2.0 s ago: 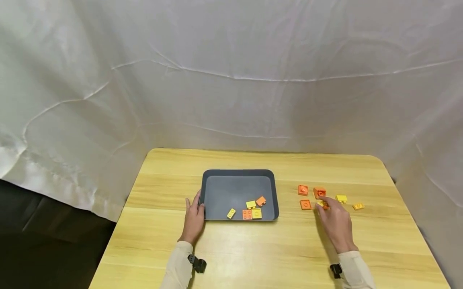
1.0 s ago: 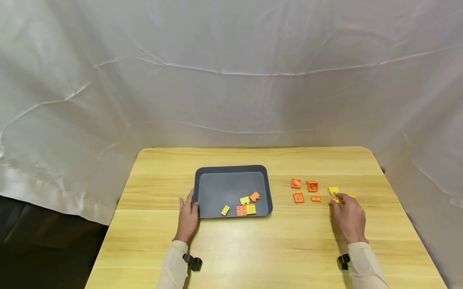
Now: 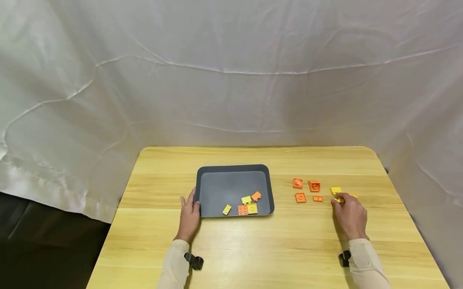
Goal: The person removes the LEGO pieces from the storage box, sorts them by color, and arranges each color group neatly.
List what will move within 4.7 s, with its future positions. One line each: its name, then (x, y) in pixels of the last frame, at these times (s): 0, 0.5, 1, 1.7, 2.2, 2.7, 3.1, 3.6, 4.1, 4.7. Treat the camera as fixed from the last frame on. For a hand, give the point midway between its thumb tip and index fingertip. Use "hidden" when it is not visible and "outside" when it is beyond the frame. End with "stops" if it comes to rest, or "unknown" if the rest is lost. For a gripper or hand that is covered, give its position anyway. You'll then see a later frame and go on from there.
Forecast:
right hand: (335, 199) (334, 200) (335, 200) (337, 196) (334, 194) (328, 192) (319, 190) (306, 186) (291, 184) (275, 185)

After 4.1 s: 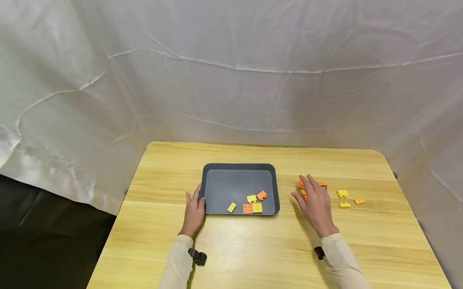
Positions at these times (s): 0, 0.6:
right hand: (298, 185) (281, 186)

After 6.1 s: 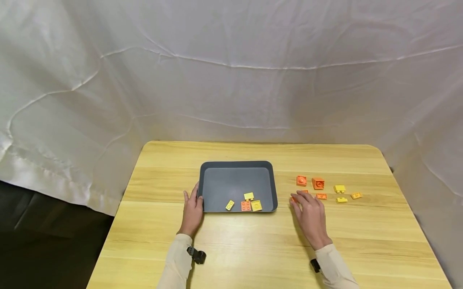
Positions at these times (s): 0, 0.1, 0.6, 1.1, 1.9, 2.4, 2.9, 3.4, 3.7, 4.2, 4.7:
orange LEGO brick: (293, 199) (295, 201) (303, 206) (304, 208) stops
right hand: (292, 199) (295, 200) (301, 205) (301, 206) (301, 206) (302, 205) (304, 201) (301, 196) (297, 193) (282, 189) (257, 188)

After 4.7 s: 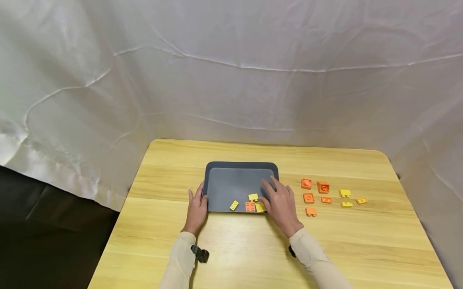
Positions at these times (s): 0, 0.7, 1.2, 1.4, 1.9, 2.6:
right hand: (262, 190) (248, 193) (248, 194) (249, 195) (250, 195) (253, 192)

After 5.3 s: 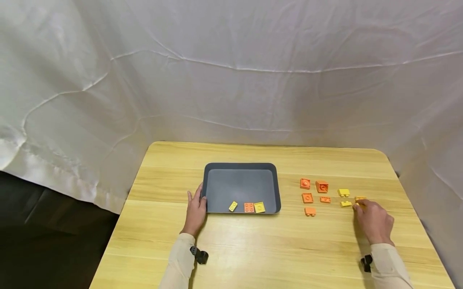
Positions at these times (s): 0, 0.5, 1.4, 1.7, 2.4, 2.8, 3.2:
right hand: (357, 204) (358, 204) (358, 201) (353, 199) (324, 194) (303, 192) (288, 189)

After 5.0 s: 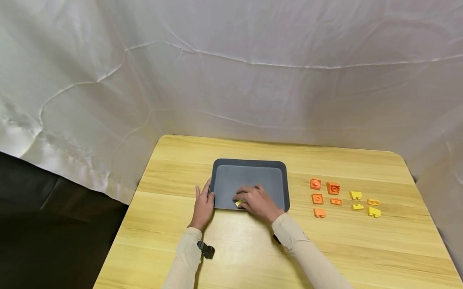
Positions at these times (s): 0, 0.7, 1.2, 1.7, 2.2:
small yellow LEGO plate: (239, 203) (242, 195) (243, 195) (245, 194) (254, 191)
right hand: (237, 202) (241, 195) (242, 194) (245, 193) (253, 189)

